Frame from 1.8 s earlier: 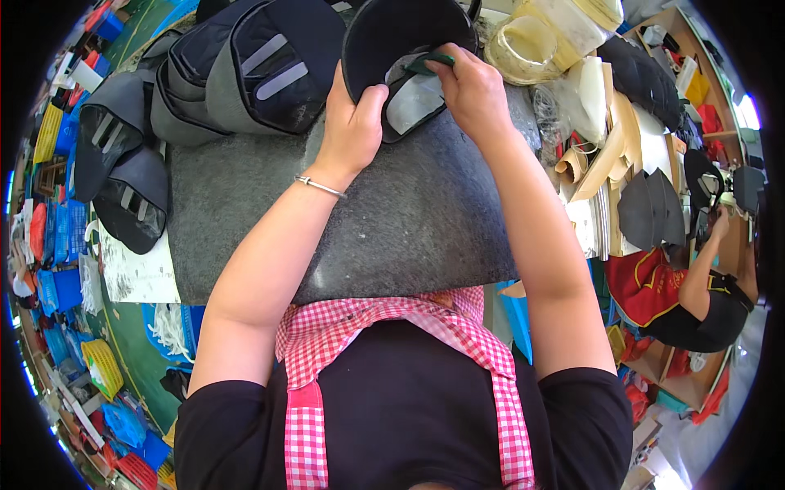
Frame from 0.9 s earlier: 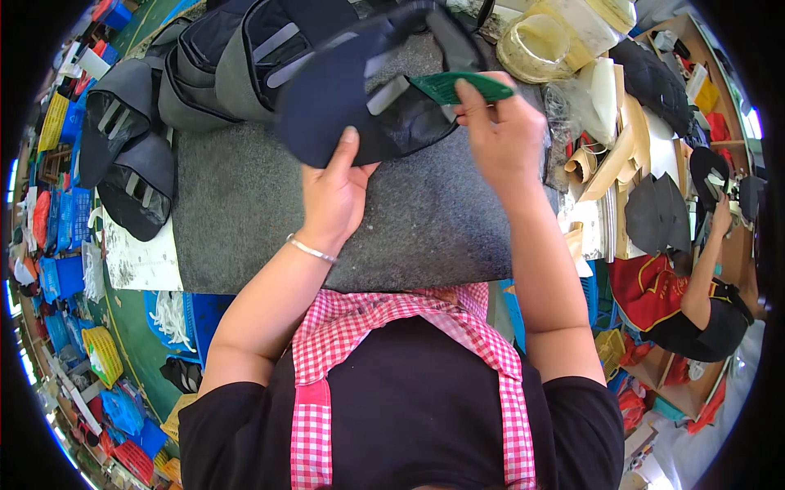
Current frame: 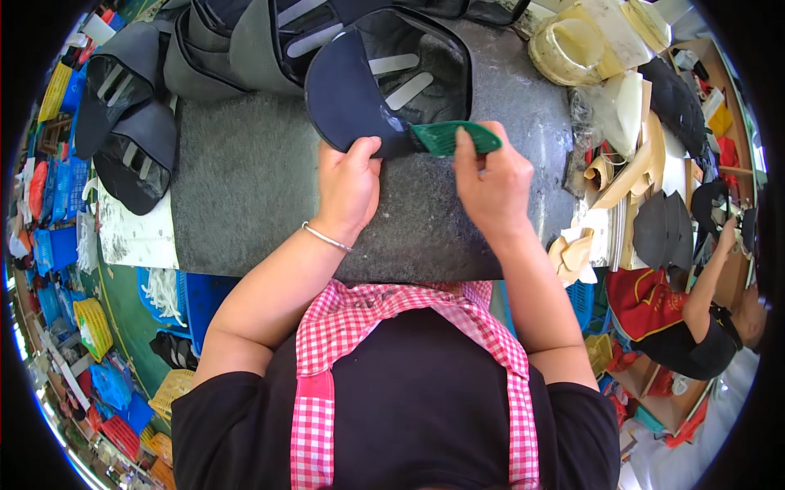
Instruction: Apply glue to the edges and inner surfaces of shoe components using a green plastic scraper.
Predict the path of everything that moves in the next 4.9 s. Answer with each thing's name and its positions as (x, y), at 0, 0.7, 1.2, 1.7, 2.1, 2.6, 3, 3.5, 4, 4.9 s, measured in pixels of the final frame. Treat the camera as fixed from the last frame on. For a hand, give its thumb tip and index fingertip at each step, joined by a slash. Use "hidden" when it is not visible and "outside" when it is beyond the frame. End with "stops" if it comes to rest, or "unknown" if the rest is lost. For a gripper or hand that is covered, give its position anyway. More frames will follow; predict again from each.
green plastic scraper: (454, 137) (473, 122) (629, 85) (632, 85) (596, 61) (595, 56) (595, 74) (508, 77) (485, 58) (460, 101)
black and grey shoe upper: (385, 83) (406, 76) (127, 30) (133, 91) (130, 88) (119, 81) stops
black and grey shoe upper: (294, 31) (294, 31) (294, 31) (294, 31) (294, 31) (420, 70) (409, 69) (421, 64) (422, 69) (428, 69)
left hand: (380, 139)/(372, 102) (389, 139)/(388, 118) (86, 65)/(85, 54) (97, 85)/(97, 81) outside (377, 79)/(415, 51) (423, 63)/(408, 50) (451, 8)/(432, 15) (446, 8)/(420, 10) (434, 12)/(422, 2)
right hand: (460, 134)/(467, 138) (491, 117)/(485, 115) (654, 110)/(642, 100) (651, 101)/(645, 104) (599, 57)/(604, 59) (604, 54)/(600, 56) (606, 73)/(601, 73) (519, 68)/(514, 76) (490, 55)/(497, 59) (464, 101)/(467, 101)

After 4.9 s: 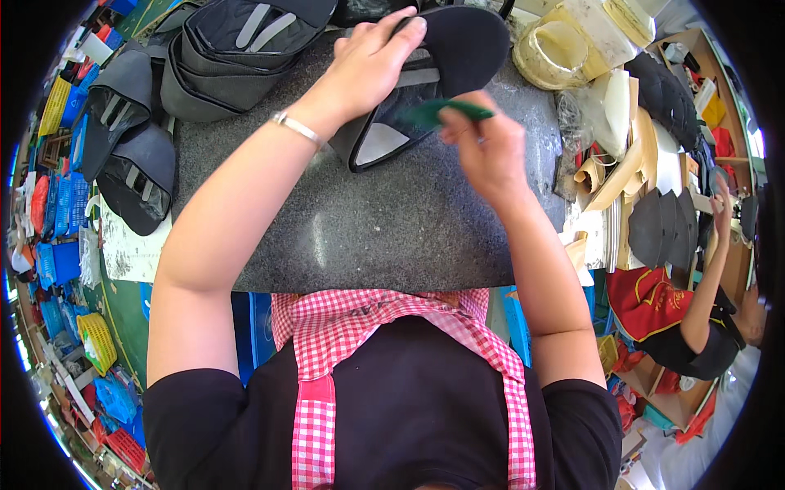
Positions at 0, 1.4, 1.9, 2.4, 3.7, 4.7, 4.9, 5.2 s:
green plastic scraper: (444, 113) (570, 80) (442, 98) (413, 84) (375, 98) (364, 127) (500, 88) (588, 83)
black and grey shoe upper: (411, 83) (437, 38) (426, 51) (417, 52) (336, 95) (342, 87) (295, 102) (74, 222)
left hand: (414, 26)/(404, 16) (403, 26)/(397, 14) (385, 51)/(387, 41) (378, 72)/(363, 40) (316, 143)/(303, 118) (320, 144)/(311, 125) (246, 150)/(236, 127) (99, 245)/(88, 242)
right hand: (448, 112)/(451, 112) (581, 75)/(577, 80) (448, 90)/(452, 93) (416, 88)/(424, 81) (379, 103)/(382, 99) (374, 122)/(378, 117) (518, 96)/(507, 93) (609, 93)/(596, 89)

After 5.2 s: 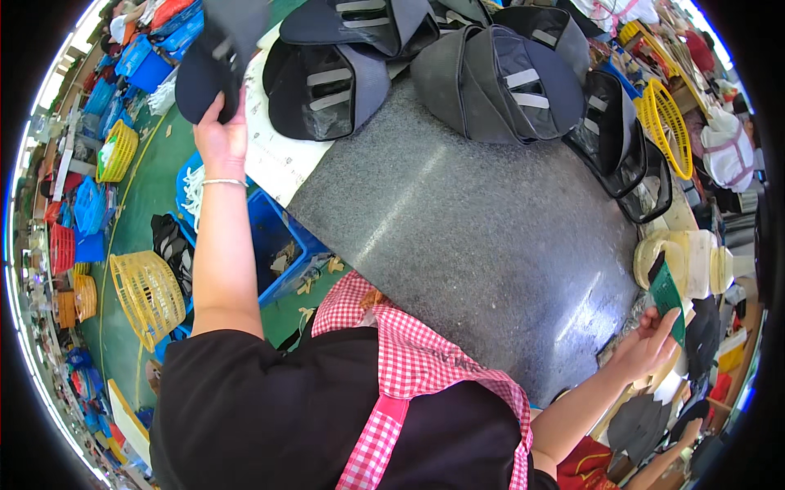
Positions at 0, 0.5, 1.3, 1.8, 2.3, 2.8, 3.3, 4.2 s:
green plastic scraper: (667, 298) (671, 276) (677, 278) (677, 278) (677, 278) (677, 278) (677, 278) (670, 270)
black and grey shoe upper: (221, 51) (248, 96) stops
black and grey shoe upper: (525, 86) (525, 86) (558, 131) (606, 166) (614, 178) (592, 203) (583, 219) (547, 238)
black and grey shoe upper: hidden hidden hidden hidden hidden (602, 181) (575, 110) (620, 147)
black and grey shoe upper: hidden hidden (471, 106) (446, 78) (435, 77) stops
black and grey shoe upper: hidden hidden hidden (559, 133) (574, 136) (549, 125) stops
left hand: (226, 95)/(215, 81) (433, 60)/(437, 17) (510, 124)/(457, 69) (445, 82)/(431, 32) (572, 163)/(579, 85) (579, 179)/(577, 140) (574, 102)/(542, 44) (531, 244)/(555, 228)
right hand: (675, 313)/(669, 305) (673, 277)/(669, 284) (544, 163)/(565, 150) (569, 180)/(572, 189) (603, 223)/(592, 215) (565, 221)/(555, 221) (564, 271)/(575, 263) (672, 262)/(666, 270)

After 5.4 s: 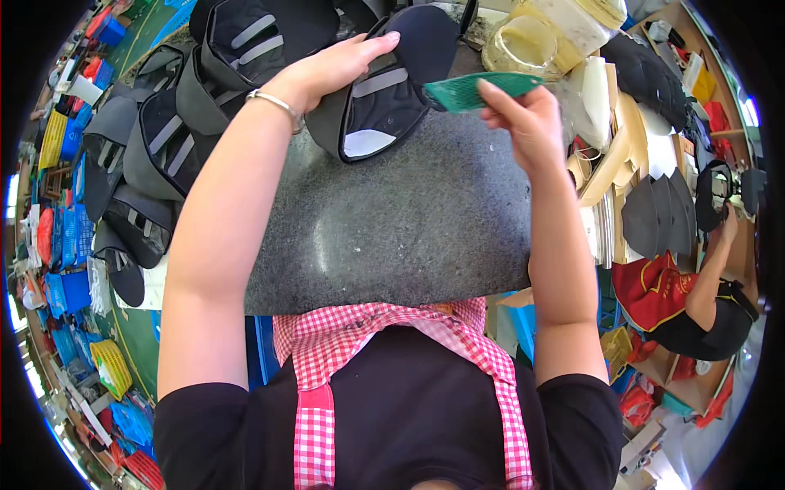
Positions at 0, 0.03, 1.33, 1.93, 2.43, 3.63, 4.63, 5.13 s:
green plastic scraper: (481, 89) (471, 88) (382, 141) (555, 45) (543, 50) (375, 151) (505, 64) (388, 104)
black and grey shoe upper: (383, 88) (384, 87) (376, 87) (334, 30) (388, 45) (356, 80) (368, 69) (327, 89)
left hand: (403, 37)/(388, 61) (402, 38)/(386, 60) (352, 36)/(365, 40) (325, 79)/(321, 38) (372, 84)/(362, 49) (337, 113)/(341, 92) (363, 101)/(351, 81) (304, 127)/(283, 103)
right hand: (495, 82)/(494, 89) (474, 81)/(476, 87) (381, 137)/(386, 131) (553, 41)/(568, 58) (552, 38)/(550, 48) (384, 154)/(379, 143) (519, 52)/(514, 59) (393, 99)/(400, 103)

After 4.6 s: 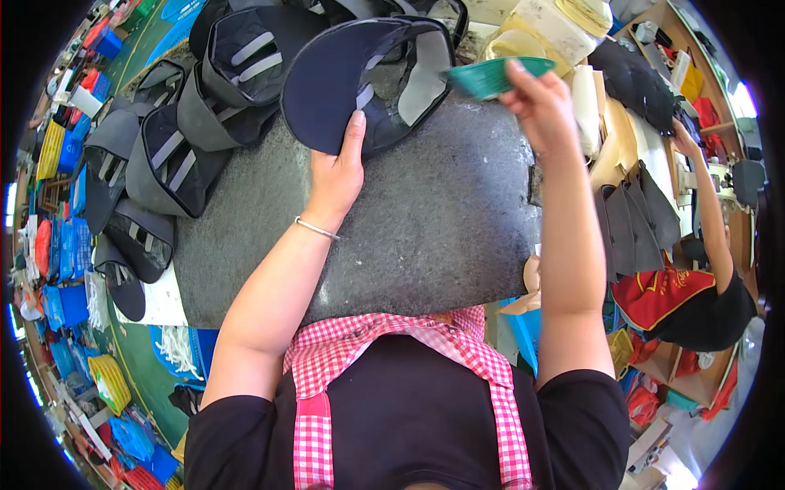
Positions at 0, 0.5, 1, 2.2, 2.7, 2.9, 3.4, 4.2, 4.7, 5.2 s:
green plastic scraper: (497, 77) (388, 120) (369, 123) (548, 60) (542, 62) (552, 61) (542, 81) (445, 116) (426, 147) (396, 160)
black and grey shoe upper: (365, 86) (331, 105) (320, 113) (140, 101) (126, 104) stops
black and grey shoe upper: (255, 55) (255, 55) (255, 55) (255, 55) (269, 56) (278, 54) (353, 150) (385, 109) (387, 112) (392, 110)
left hand: (360, 117)/(348, 97) (303, 143)/(282, 120) (308, 148)/(291, 128) (117, 124)/(85, 117) (240, 39)/(226, 18) (237, 35)/(233, 28) (358, 223)/(342, 157) (397, 47)/(391, 67) (393, 55)/(382, 64) (390, 57)/(377, 57)
right hand: (509, 64)/(505, 71) (389, 115)/(396, 119) (369, 125)/(371, 120) (549, 57)/(552, 62) (546, 53)/(547, 57) (560, 55)/(560, 58) (551, 75)/(547, 78) (441, 110)/(450, 117) (428, 139)/(434, 141) (394, 165)/(397, 160)

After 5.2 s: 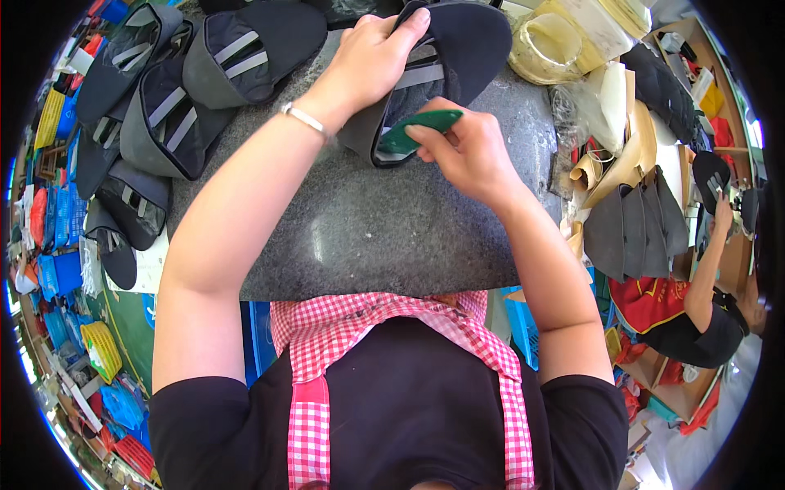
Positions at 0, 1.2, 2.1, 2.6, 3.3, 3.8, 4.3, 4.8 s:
green plastic scraper: (417, 129) (422, 94) (563, 60) (419, 85) (371, 89) (391, 83) (367, 104) (481, 75)
black and grey shoe upper: (417, 76) (386, 53) (382, 58) (375, 70) (332, 82) (334, 83) (335, 81) (324, 64)
left hand: (422, 19)/(404, 20) (364, 58)/(364, 56) (361, 79)/(360, 56) (343, 97)/(330, 61) (311, 124)/(296, 99) (306, 120)/(294, 98) (310, 121)/(298, 98) (265, 116)/(247, 90)
right hand: (414, 133)/(417, 129) (424, 98)/(426, 88) (571, 50)/(569, 53) (419, 83)/(426, 87) (371, 91)/(373, 84) (395, 92)/(391, 77) (367, 96)/(372, 100) (498, 69)/(490, 69)

